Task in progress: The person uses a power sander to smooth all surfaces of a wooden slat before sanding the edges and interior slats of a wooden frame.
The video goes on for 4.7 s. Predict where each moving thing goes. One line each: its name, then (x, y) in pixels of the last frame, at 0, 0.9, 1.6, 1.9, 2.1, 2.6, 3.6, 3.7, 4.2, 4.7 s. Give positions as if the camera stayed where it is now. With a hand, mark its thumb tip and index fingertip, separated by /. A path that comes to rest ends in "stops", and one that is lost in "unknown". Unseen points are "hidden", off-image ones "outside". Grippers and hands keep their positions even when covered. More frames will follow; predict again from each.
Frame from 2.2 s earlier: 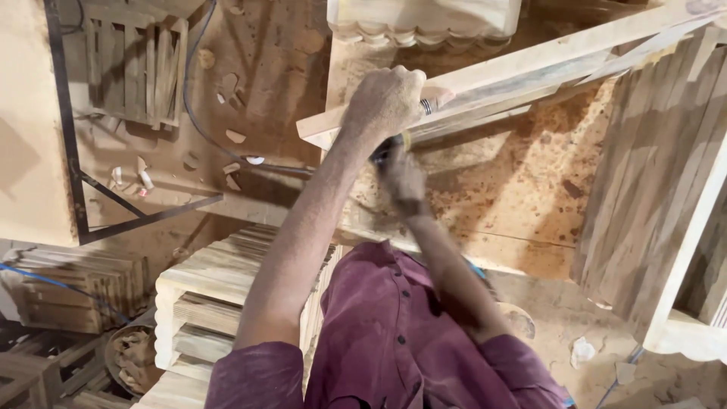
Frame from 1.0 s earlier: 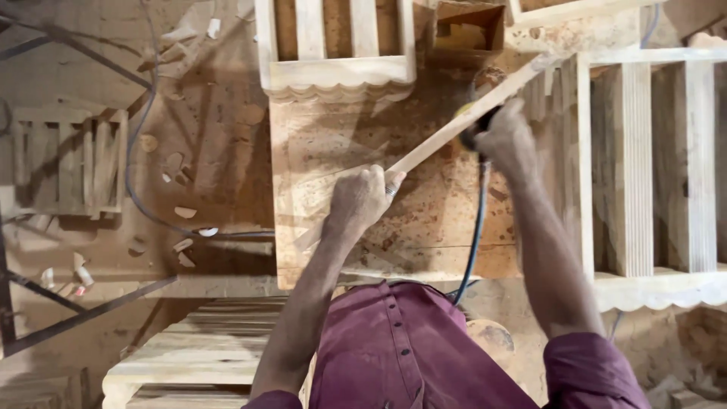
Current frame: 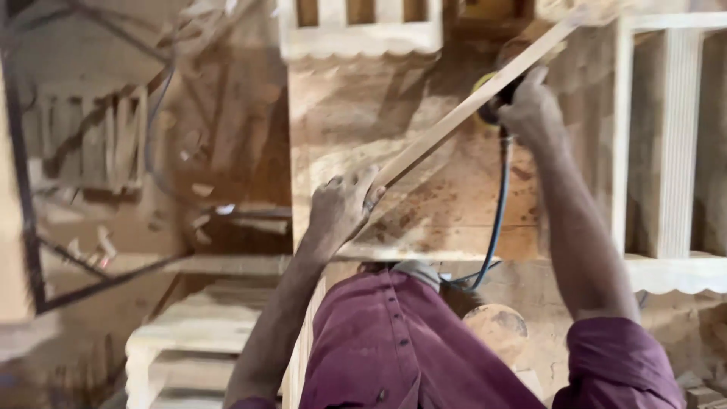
black and yellow power sander: (496, 99) (383, 207) (513, 95) (574, 51) (540, 25) (515, 19) outside outside outside (473, 50)
slatted wooden frame: (445, 127) (438, 125) (460, 116) (446, 108) (432, 120) (428, 117) (432, 117) (431, 117) (419, 118) (399, 153)
left hand: (383, 185)/(375, 167) (377, 190)/(373, 171) (377, 197)/(364, 178) (383, 166)/(373, 163) (433, 137)/(406, 131) (436, 131)/(412, 132) (432, 129)/(411, 131) (433, 128)/(411, 128) (436, 123)/(411, 127) (373, 201)/(360, 191)
right hand: (480, 103)/(514, 81) (371, 207)/(396, 192) (504, 105)/(543, 88) (563, 66)/(615, 23) (544, 34)/outside (517, 4)/outside outside outside outside (465, 34)/(467, 22)

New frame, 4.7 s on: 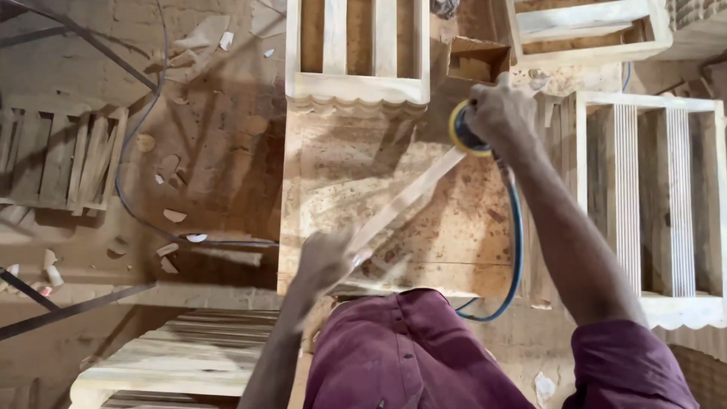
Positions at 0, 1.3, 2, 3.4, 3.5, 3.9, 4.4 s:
black and yellow power sander: (470, 127) (341, 226) (402, 188) (351, 279) (353, 272) (521, 235) (507, 242)
slatted wooden frame: (400, 204) (441, 162) (446, 157) (443, 194) (444, 188) (421, 188) (448, 205)
left hand: (372, 246)/(359, 236) (361, 245)/(354, 235) (362, 244)/(355, 230) (371, 288)/(353, 282) (364, 280)/(350, 274) (375, 252)/(363, 232) (485, 182)/(481, 185)
right hand: (465, 115)/(467, 105) (341, 221)/(353, 229) (399, 185)/(410, 197) (363, 262)/(373, 263) (356, 263)/(366, 254) (509, 244)/(546, 221) (510, 264)/(552, 252)

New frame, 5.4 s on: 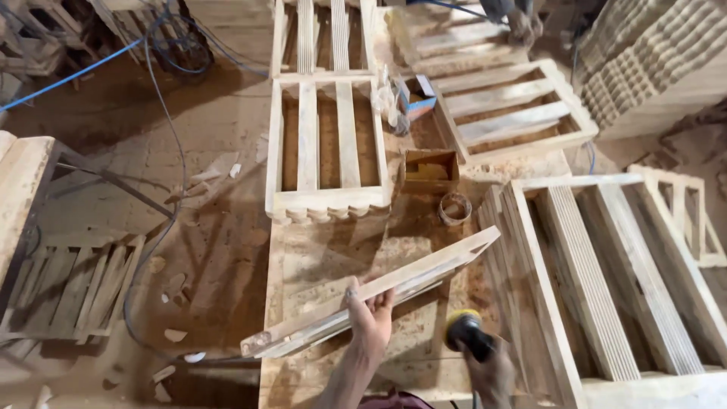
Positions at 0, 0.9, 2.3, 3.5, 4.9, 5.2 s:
black and yellow power sander: (468, 334) (422, 302) (443, 291) (388, 329) (374, 373) (458, 299)
slatted wooden frame: (377, 295) (399, 291) (380, 271) (395, 290) (418, 307) (433, 308)
left hand: (351, 276)/(375, 280) (367, 328)/(353, 330) (351, 274)/(320, 283) (373, 318)/(344, 319) (367, 349)/(373, 323) (375, 356)/(385, 325)
right hand: (457, 343)/(483, 335) (426, 286)/(411, 294) (437, 303)/(455, 292) (378, 327)/(400, 319) (355, 384)/(383, 363) (448, 299)/(476, 296)

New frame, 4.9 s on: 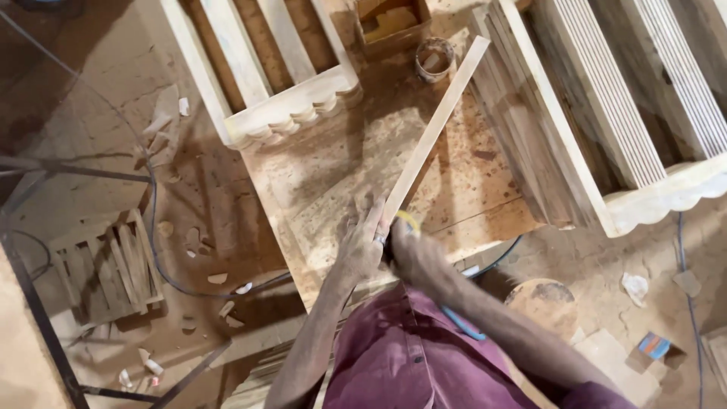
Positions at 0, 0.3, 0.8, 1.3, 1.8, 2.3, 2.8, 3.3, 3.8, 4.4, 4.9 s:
black and yellow power sander: (400, 236) (456, 136) (454, 133) (382, 248) (471, 145) (602, 153) (564, 55) (473, 21) (477, 24) (446, 54) (467, 49)
slatted wooden frame: (418, 161) (432, 156) (433, 149) (411, 164) (427, 155) (411, 135) (378, 162) (393, 191) (392, 180) (383, 197) (382, 202)
left hand: (384, 220)/(381, 196) (394, 224)/(393, 192) (396, 213)/(397, 186) (377, 205)/(378, 180) (434, 169)/(417, 139) (367, 200)/(357, 206) (333, 245)/(312, 218) (373, 272)/(349, 251) (366, 263)/(341, 242) (373, 260)/(345, 240) (378, 277)/(352, 243)
right hand: (386, 252)/(404, 225) (446, 140)/(474, 124) (446, 136)/(479, 104) (391, 266)/(396, 238) (468, 167)/(504, 143) (649, 147)/(648, 127) (583, 36)/outside (454, 2)/outside outside (431, 19)/(448, 6) (445, 25)/(457, 1)

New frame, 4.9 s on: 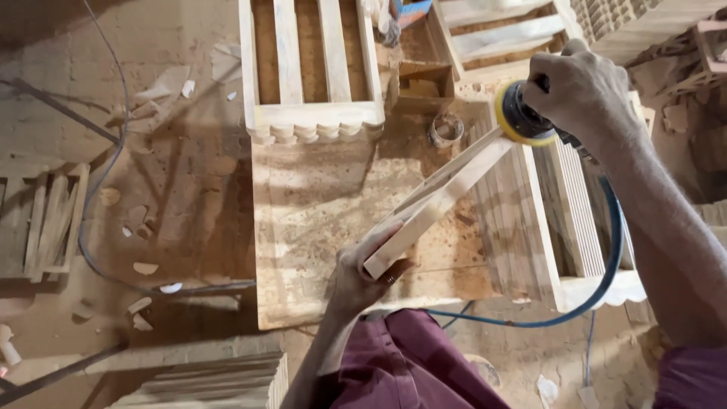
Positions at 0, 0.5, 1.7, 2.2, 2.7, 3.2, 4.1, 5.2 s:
black and yellow power sander: (527, 111) (448, 183) (383, 219) (407, 208) (558, 116) (482, 241) (646, 259) (515, 185)
slatted wooden frame: (441, 195) (419, 221) (469, 136) (465, 142) (455, 189) (419, 240) (452, 224) (369, 214)
left hand: (413, 263)/(398, 225) (411, 256)/(400, 226) (411, 234)/(400, 223) (408, 240)/(402, 217) (415, 263)/(401, 218) (431, 279)/(398, 269) (580, 218)/(556, 190) (225, 222)/(238, 223)
right hand: (521, 89)/(531, 78) (445, 172)/(451, 162) (391, 219)/(392, 207) (406, 211)/(424, 194) (568, 94)/(571, 86) (468, 232)/(455, 228) (647, 263)/(718, 265) (517, 174)/(519, 166)

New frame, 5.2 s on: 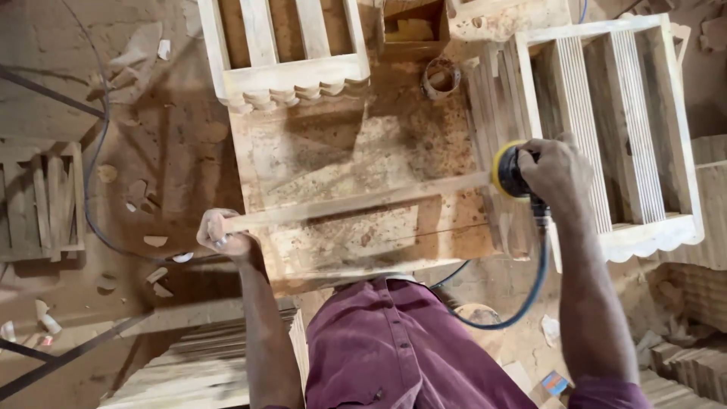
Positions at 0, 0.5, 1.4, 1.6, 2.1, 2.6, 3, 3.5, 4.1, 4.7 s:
black and yellow power sander: (517, 170) (378, 189) (394, 180) (340, 202) (396, 191) (322, 217) (210, 271) (226, 261) (519, 140) (262, 243)
slatted wooden frame: (363, 202) (352, 194) (367, 196) (322, 213) (366, 209) (341, 209) (387, 195) (374, 201) (361, 203) (384, 165)
left hand: (214, 224)/(229, 222) (215, 212)/(236, 216) (224, 231)/(245, 232) (225, 236)/(246, 236) (224, 238)/(246, 239) (252, 233)/(272, 229) (276, 224)/(280, 212) (258, 236)/(258, 228) (244, 240)/(244, 240) (244, 234)/(265, 233)
right hand: (520, 159)/(523, 148) (373, 184)/(380, 182) (394, 165)/(397, 164) (334, 190)/(344, 194) (391, 185)/(397, 183) (321, 242)/(319, 213) (222, 285)/(211, 261) (230, 282)/(237, 261) (520, 122)/(528, 116) (247, 269)/(226, 252)

